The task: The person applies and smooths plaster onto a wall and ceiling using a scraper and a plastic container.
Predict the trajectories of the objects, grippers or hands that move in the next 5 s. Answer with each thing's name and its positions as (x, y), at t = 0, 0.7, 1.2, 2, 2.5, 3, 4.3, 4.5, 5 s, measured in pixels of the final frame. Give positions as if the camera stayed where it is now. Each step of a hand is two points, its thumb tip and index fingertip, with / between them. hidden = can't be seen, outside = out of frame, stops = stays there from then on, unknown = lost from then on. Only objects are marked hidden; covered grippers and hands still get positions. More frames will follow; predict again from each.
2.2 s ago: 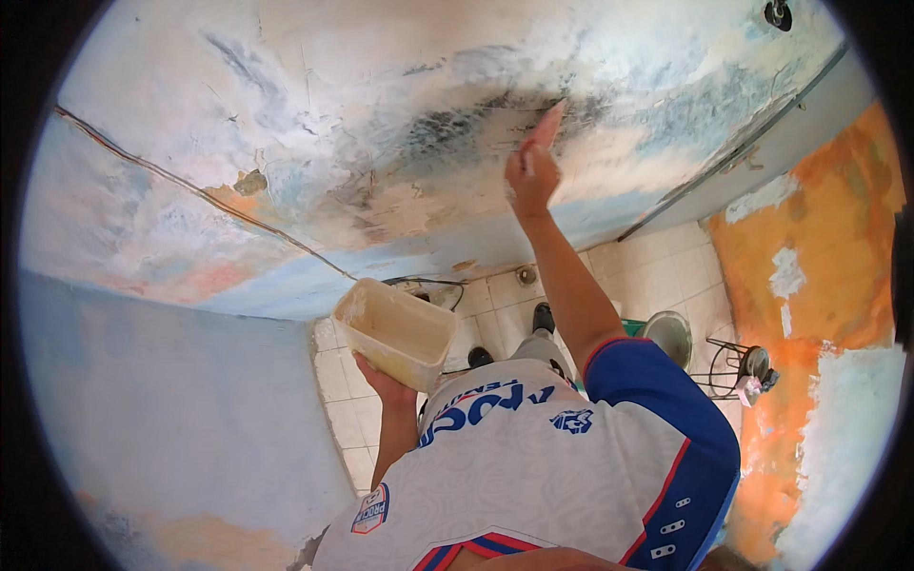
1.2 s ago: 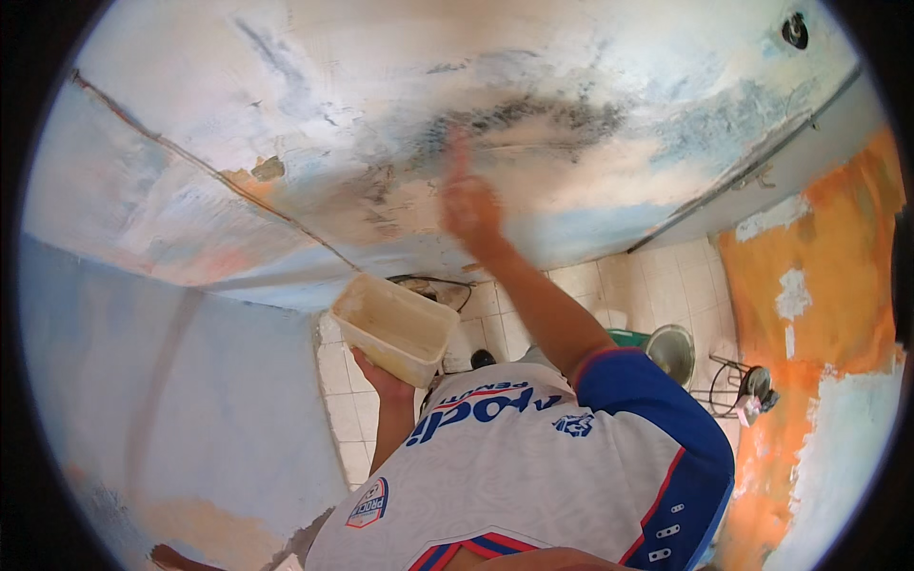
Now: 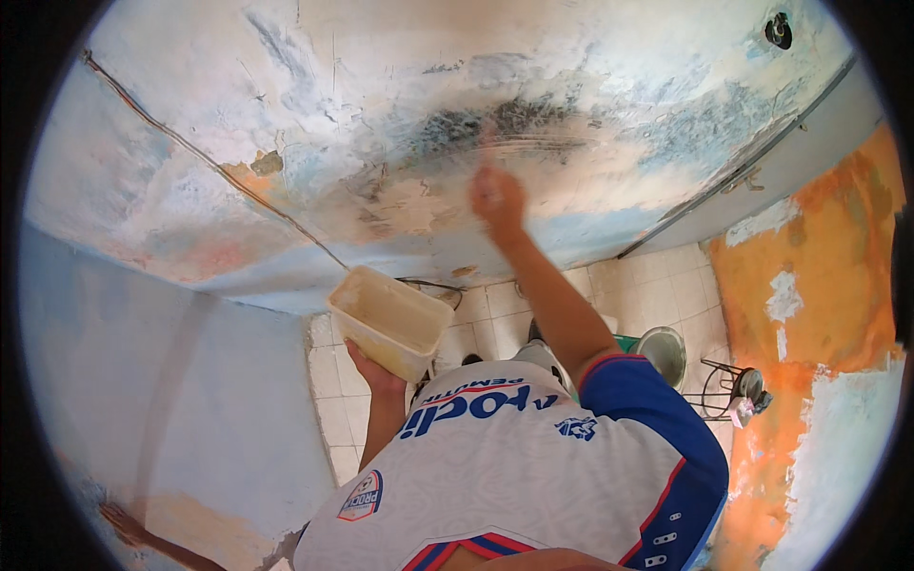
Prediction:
cream plastic container: (390, 321) (401, 309) (399, 285) (389, 314) (395, 316) (424, 311) (446, 279) (455, 275) (435, 288)
red plaster scraper: (487, 150) (485, 180) (431, 258) (394, 304) (397, 323) (408, 343) (524, 223) (519, 231) (562, 189)
left hand: (348, 341)/(367, 313) (347, 324)/(371, 297) (325, 310)/(352, 260) (339, 329)/(358, 281) (358, 314)/(373, 289) (367, 318)/(392, 288) (397, 286)/(424, 266) (405, 281)/(432, 261) (384, 290)/(409, 270)
right hand: (482, 172)/(488, 182) (495, 200)/(496, 194) (462, 282)/(463, 254) (421, 317)/(412, 294) (416, 338)/(398, 314) (430, 354)/(417, 330) (544, 231)/(545, 220) (546, 228)/(540, 219) (575, 201)/(572, 190)

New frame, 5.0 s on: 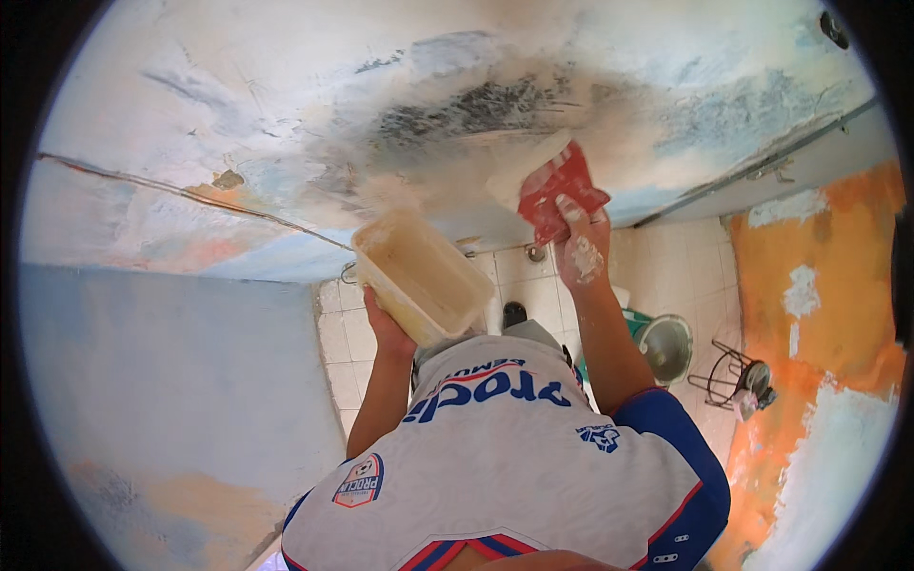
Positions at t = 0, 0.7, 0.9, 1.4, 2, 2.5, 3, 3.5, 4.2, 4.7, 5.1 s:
cream plastic container: (421, 280) (330, 282) (323, 287) (313, 283) (309, 286) (305, 289) (304, 295) (302, 300) (304, 300) (311, 293) (313, 296)
red plaster scraper: (554, 184) (413, 143) (527, 147) (581, 148) (504, 117) (571, 140) (547, 151) (546, 155) (567, 129) (539, 194) (538, 223)
left hand: (368, 284)/(395, 260) (290, 287)/(314, 267) (285, 288)/(310, 271) (276, 283)/(302, 266) (272, 289)/(297, 272) (268, 295)/(293, 277) unknown
right hand: (568, 199)/(567, 184) (402, 178)/(405, 181) (491, 149)/(489, 169) (545, 158)/(543, 167) (457, 138)/(462, 153) (523, 142)/(523, 151) (493, 154)/(495, 169) (510, 168)/(508, 182) (532, 135)/(544, 139) (553, 185)/(545, 190) (549, 213)/(545, 216)

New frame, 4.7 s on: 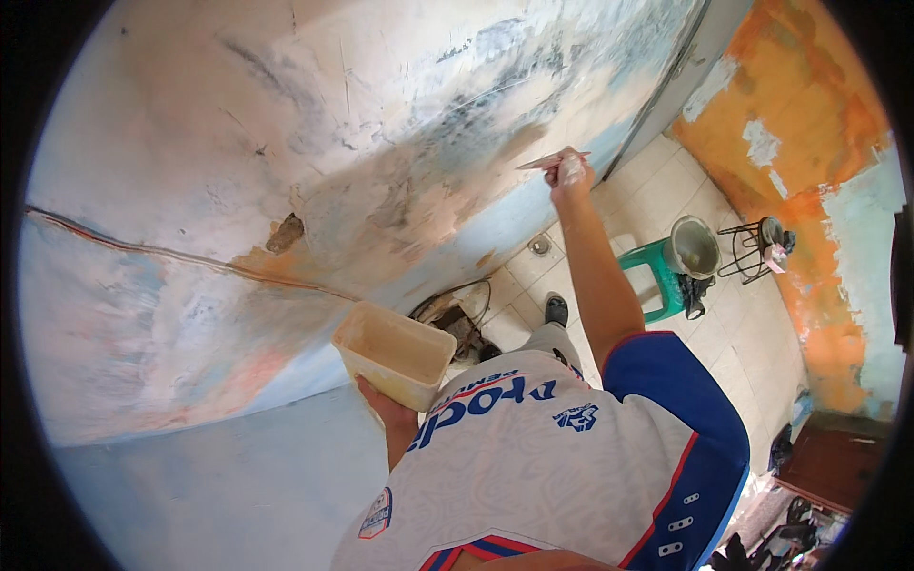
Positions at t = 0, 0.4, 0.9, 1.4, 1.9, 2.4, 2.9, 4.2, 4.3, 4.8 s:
cream plastic container: (394, 354) (399, 355) (410, 354) (426, 359) (435, 365) (439, 362) (439, 359) (423, 353) (423, 342) (429, 355)
red plaster scraper: (551, 161) (544, 203) (557, 21) (548, 115) (576, 174) (555, 69) (553, 193) (551, 45) (580, 14) (524, 200)
left hand: (358, 372)/(375, 344) (363, 377)/(378, 349) (374, 373)/(390, 347) (386, 381)/(401, 353) (399, 389)/(413, 365) (401, 387)/(412, 359) (396, 378)/(411, 354) (381, 372)/(398, 348) (382, 361)/(398, 336) (384, 373)/(401, 352)
right hand: (557, 150)/(555, 155) (548, 190)/(546, 195) (603, 6)/(587, 16) (567, 101)/(559, 110) (587, 167)/(581, 172) (588, 49)/(572, 64) (562, 178)/(553, 190) (580, 25)/(568, 39) outside/(595, 10) (532, 189)/(529, 198)

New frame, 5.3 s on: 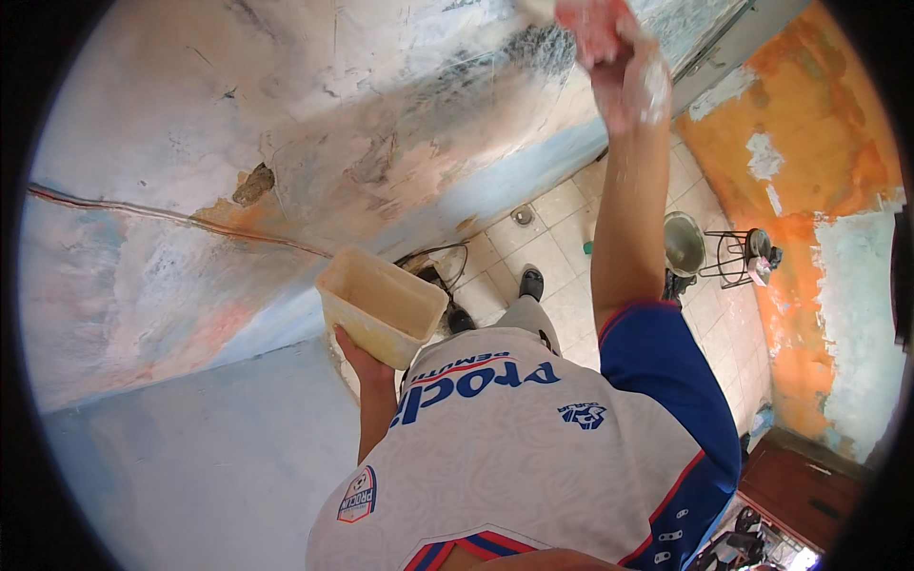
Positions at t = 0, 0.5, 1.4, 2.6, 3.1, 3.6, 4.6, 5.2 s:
cream plastic container: (381, 307) (381, 323) (376, 332) (370, 307) (380, 306) (421, 264) hidden (441, 269)
red plaster scraper: (586, 20) (495, 171) (472, 186) (576, 133) (557, 133) (621, 65) (573, 159) (628, 54)
left hand: (338, 326)/(355, 300) (336, 341)/(354, 316) (332, 350)/(349, 326) (327, 325)/(346, 298) (336, 319)/(357, 294) (375, 284)/(394, 254) unknown
right hand: (624, 27)/(611, 40) (510, 151)/(500, 158) (484, 175)/(480, 175) (592, 124)/(577, 138) (579, 125)/(579, 129) (647, 69)/(632, 63) (581, 145)/(575, 149) (656, 72)/(642, 63)

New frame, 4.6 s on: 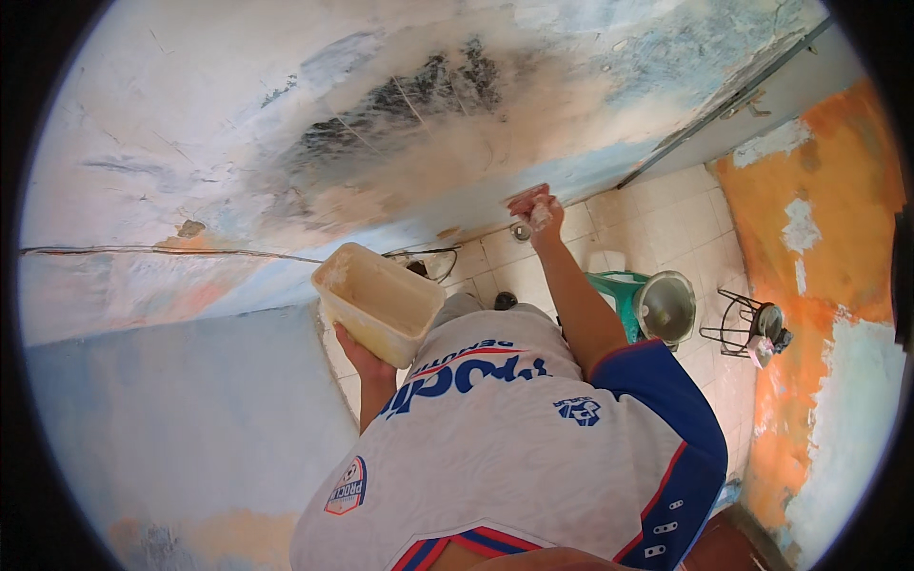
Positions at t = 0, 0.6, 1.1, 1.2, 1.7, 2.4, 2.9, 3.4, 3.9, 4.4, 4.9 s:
cream plastic container: hidden (352, 298) (353, 293) (349, 292) (348, 301) (354, 301) (356, 309) (355, 317) (354, 313) (355, 329) (365, 309)
red plaster scraper: (527, 200) (558, 93) (517, 81) (516, 66) (486, 176) (473, 217) (381, 56) (456, 206) (343, 126) (413, 180) (469, 191)
right hand: (539, 186)/(533, 189) (592, 119)/(581, 105) (538, 64)/(524, 67) (557, 67)/(537, 56) (493, 169)/(488, 172) (486, 204)/(481, 211) (445, 39)/(424, 47) (466, 195)/(458, 201) (380, 118)/(376, 107) (424, 161)/(425, 162) (493, 180)/(477, 190)

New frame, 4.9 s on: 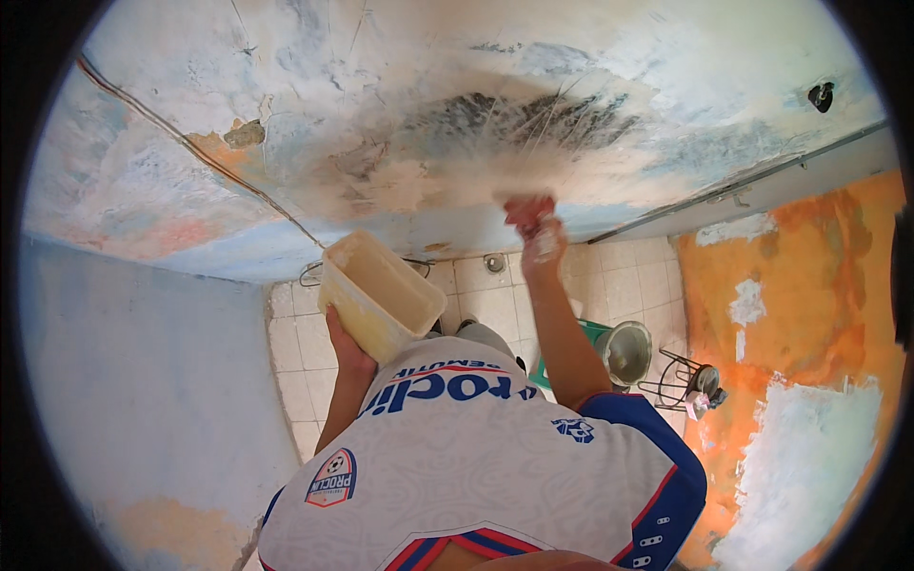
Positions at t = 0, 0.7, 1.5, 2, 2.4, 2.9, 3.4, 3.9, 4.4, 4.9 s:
cream plastic container: (381, 295) (360, 285) (362, 278) (383, 281) (389, 280) (392, 279) (415, 253) (439, 257) (404, 264) (405, 261)
red plaster scraper: (527, 210) (644, 94) (635, 72) (520, 233) (630, 128) (550, 232) (568, 221) (565, 231) (598, 112) (605, 117)
left hand: (331, 306)/(354, 286) (315, 295)/(339, 270) (319, 283)/(344, 259) (332, 281)/(358, 263) (343, 273)/(372, 259) (341, 278)/(366, 263) (358, 246)/(384, 232) (388, 242)/(411, 233) (352, 256)/(379, 244) (356, 252)/(382, 240)
right hand: (551, 207)/(535, 211) (684, 137)/(679, 130) (693, 99)/(671, 94) (531, 227)/(522, 232) (668, 129)/(645, 126) (564, 243)/(562, 239) (601, 235)/(602, 226) (582, 234)/(581, 221) (626, 92)/(606, 95) (640, 93)/(622, 100)

